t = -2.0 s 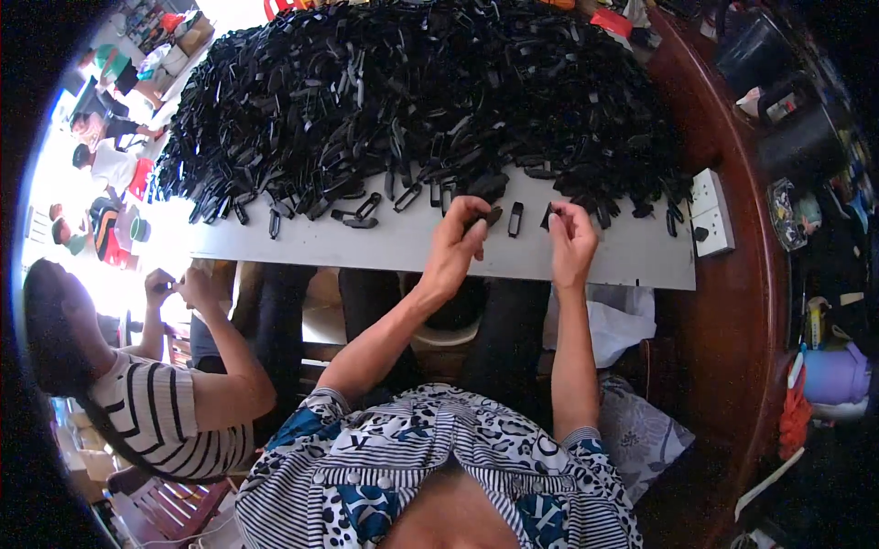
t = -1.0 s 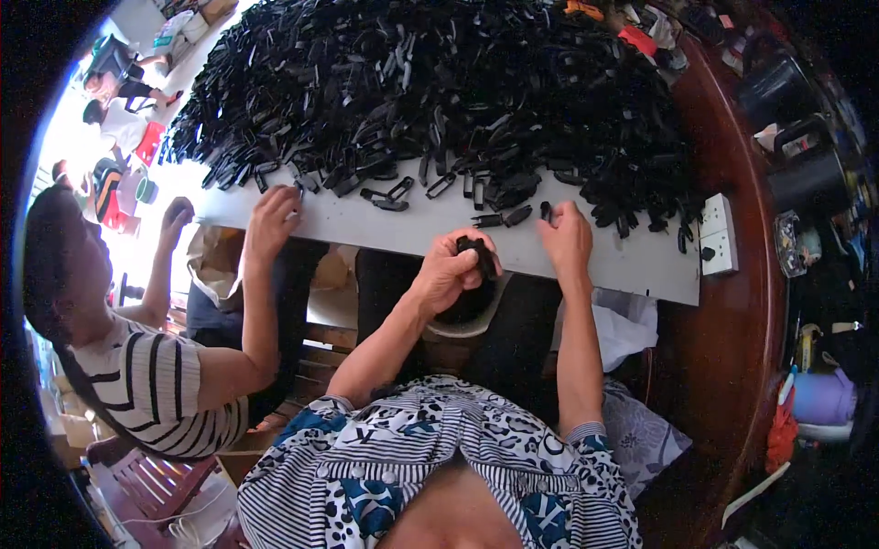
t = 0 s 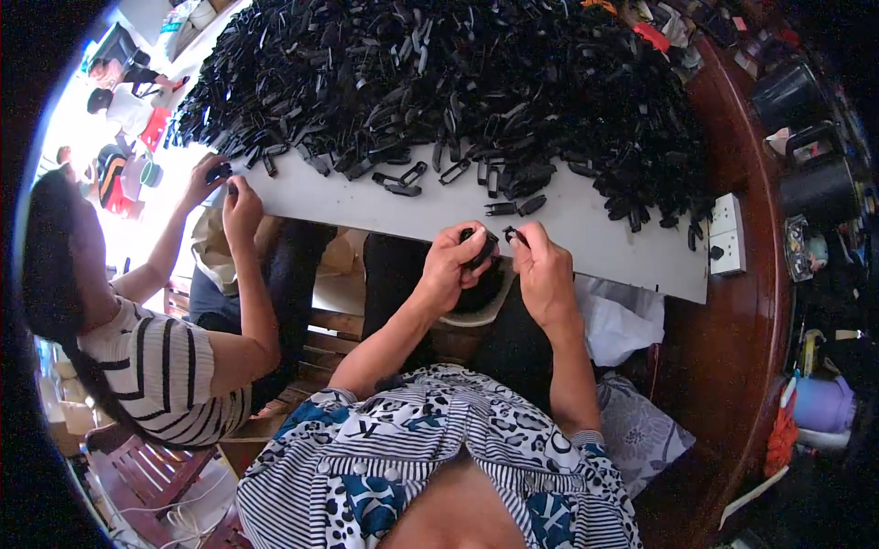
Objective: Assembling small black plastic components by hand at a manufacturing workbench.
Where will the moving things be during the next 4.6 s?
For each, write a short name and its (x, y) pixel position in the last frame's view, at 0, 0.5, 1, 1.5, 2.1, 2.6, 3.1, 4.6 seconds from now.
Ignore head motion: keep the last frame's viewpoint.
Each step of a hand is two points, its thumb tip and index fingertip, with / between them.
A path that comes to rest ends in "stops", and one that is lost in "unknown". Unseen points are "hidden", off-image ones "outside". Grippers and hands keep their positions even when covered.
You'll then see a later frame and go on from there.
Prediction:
black plastic clip body: (479, 247) (467, 244) (463, 235) (466, 272) hidden hidden hidden hidden
black rectangular plastic frame: (516, 237) (496, 245) (489, 250) (481, 272) hidden hidden hidden hidden
black pronged plastic piece: (500, 209) (500, 209) (500, 209) (500, 209) (497, 216) (432, 208) (444, 215) (444, 244)
black rectangular plastic frame: (493, 181) (493, 181) (493, 181) (493, 181) (493, 181) (494, 192) (495, 203) (471, 242)
left hand: (481, 228)/(488, 244) (484, 231)/(480, 248) (481, 228)/(483, 240) (488, 275)/(481, 267) (483, 217)/(488, 209) (447, 213)/(443, 198) (469, 225)/(464, 207) (466, 239)/(474, 228)
right hand: (512, 241)/(517, 234) (496, 251)/(508, 249) (486, 268)/(496, 241) (473, 293)/(485, 285) (522, 227)/(526, 224) (498, 184)/(503, 181) (489, 210)/(503, 199) (477, 253)/(474, 231)

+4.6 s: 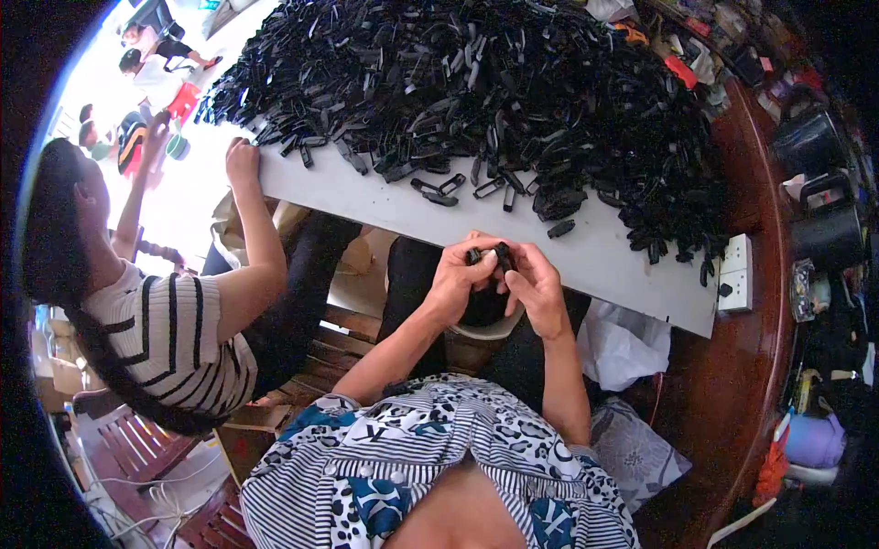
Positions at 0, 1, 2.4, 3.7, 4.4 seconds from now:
black oval plastic cover: (439, 198) (439, 198) hidden (575, 301) (604, 309)
left hand: (496, 254)/(504, 244) (444, 230)/(442, 204) (435, 212)/(443, 201) (544, 318)/(562, 279) (565, 290)/(572, 296)
right hand: (508, 269)/(504, 248) (487, 275)/(489, 266) (464, 205)/(465, 201) (561, 296)/(567, 283) (587, 315)/(589, 301)

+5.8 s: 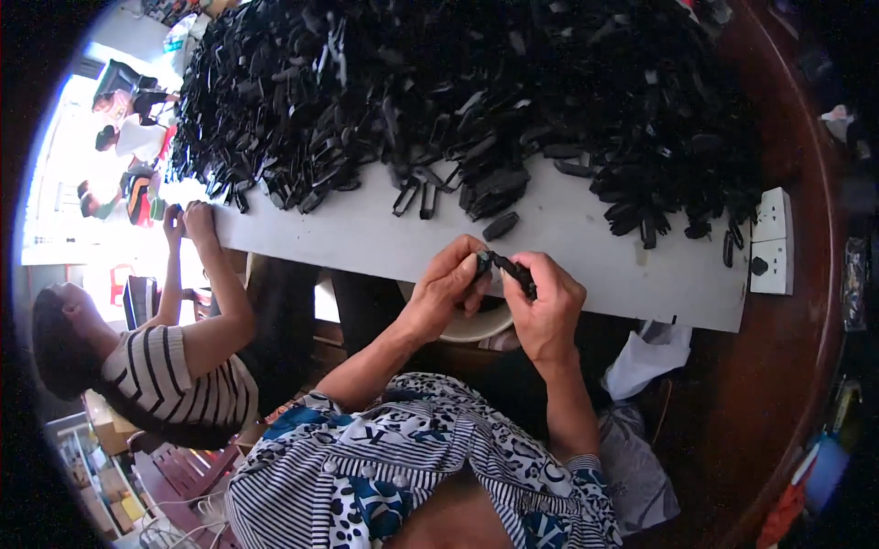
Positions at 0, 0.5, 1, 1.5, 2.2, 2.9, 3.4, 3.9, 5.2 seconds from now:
black oval plastic cover: (500, 225) (500, 225) (500, 225) (500, 225) (500, 225) (500, 225) (505, 231) (462, 251) (455, 259)
black oval plastic cover: (515, 273) (446, 264) (448, 275) (448, 296) (444, 311) hidden hidden hidden hidden
left hand: (470, 248)/(488, 255) (431, 256)/(442, 261) (428, 255)/(442, 257) (453, 309)/(452, 298) (434, 291)/(443, 306) (432, 289)/(433, 287) (428, 246)/(434, 227) (450, 256)/(450, 237) (426, 241)/(444, 248)
right hand: (508, 275)/(520, 259) (461, 274)/(462, 259) (444, 294)/(463, 278) (441, 319)/(462, 314) (436, 329)/(457, 317) (455, 338)/(461, 319) (527, 242)/(519, 220) (454, 263)/(466, 241) (452, 252)/(460, 245)

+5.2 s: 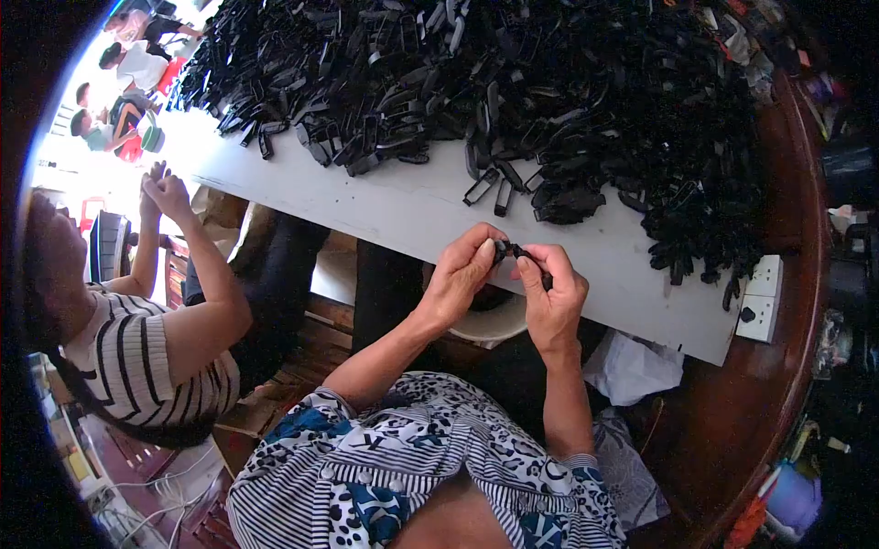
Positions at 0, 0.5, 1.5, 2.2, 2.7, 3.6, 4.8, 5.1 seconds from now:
black oval plastic cover: (533, 265) (510, 259) (512, 289) hidden hidden hidden hidden hidden
black pronged plastic piece: hidden hidden hidden hidden (557, 228) (529, 223) stops
black plastic clip: hidden hidden hidden hidden hidden (554, 268) (522, 269) (534, 278)
left hand: (493, 240)/(504, 249) (491, 243)/(497, 248) (503, 267)/(526, 274) (549, 228)/(558, 212) (539, 237)/(548, 221) (534, 270)/(544, 262) (519, 258)/(520, 268) (528, 259)/(527, 268)
right hand: (521, 256)/(527, 250) (510, 268)/(520, 249) (507, 310)/(519, 263) (486, 329)/(504, 316) (536, 324)/(537, 324) (545, 273)/(556, 266) (539, 283)/(542, 284) (545, 287)/(548, 290)

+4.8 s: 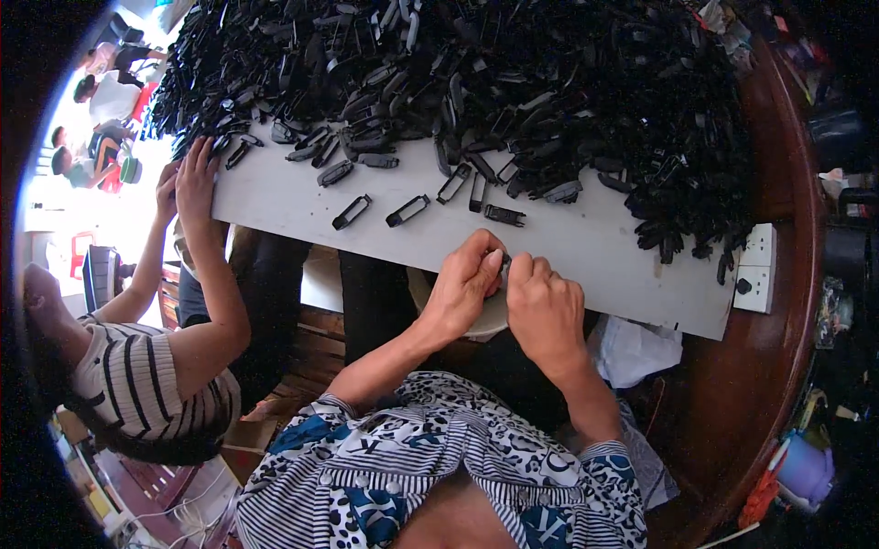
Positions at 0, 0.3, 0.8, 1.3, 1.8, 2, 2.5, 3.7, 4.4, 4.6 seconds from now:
black pronged plastic piece: (504, 215) (504, 215) (504, 215) (504, 215) (450, 245) (436, 250) (455, 223) (477, 234) hidden hidden
black rectangular plastic frame: (478, 192) (478, 192) (478, 192) (478, 192) (478, 192) (486, 186) (494, 205) (485, 242) hidden hidden
black plastic clip: (504, 262) (517, 270) (525, 280) hidden hidden hidden hidden hidden hidden hidden
left hand: (499, 251)/(502, 261) (509, 251)/(509, 260) (516, 270)/(531, 265) (499, 251)/(499, 224) (452, 261)/(447, 240) (446, 257)/(441, 238) (471, 235)/(470, 219) (479, 230)/(477, 235) (484, 280)/(483, 262) (424, 244)/(415, 228)
right hand: (523, 275)/(526, 275) (529, 278)/(532, 281) (516, 299)/(519, 254) (485, 318)/(498, 301) (489, 204)/(496, 201) (484, 199)/(503, 205) (499, 220)/(519, 209) (498, 249)/(504, 250) (470, 305)/(492, 290) (463, 313)/(485, 303)

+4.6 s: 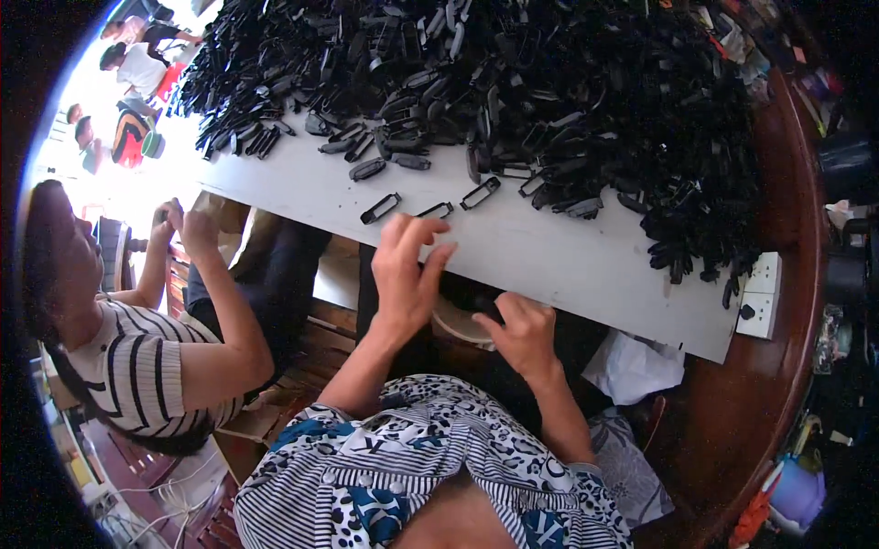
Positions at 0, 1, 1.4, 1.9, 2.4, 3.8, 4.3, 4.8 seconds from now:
black rectangular plastic frame: (434, 213) (476, 236) (484, 239) (515, 234) (548, 249) hidden hidden hidden
black rectangular plastic frame: (380, 209) (380, 209) (405, 212) hidden hidden hidden hidden hidden
black oval plastic cover: (411, 161) (411, 161) (411, 161) (411, 162) (477, 228) (496, 245) (506, 260) (539, 280)
left hand: (449, 248)/(442, 231) (458, 257)/(451, 234) (410, 229)/(402, 207) (411, 189)/(420, 164) (486, 234)/(483, 210) (489, 234)/(501, 253) (501, 232)/(504, 258) (517, 244)/(527, 255)
right hand: (478, 319)/(501, 310) (464, 234)/(470, 220) (476, 234)/(470, 227) (505, 237)/(506, 228) (528, 247)/(531, 238) (512, 267)/(515, 242) (505, 272)/(513, 259) (523, 294)/(555, 239)

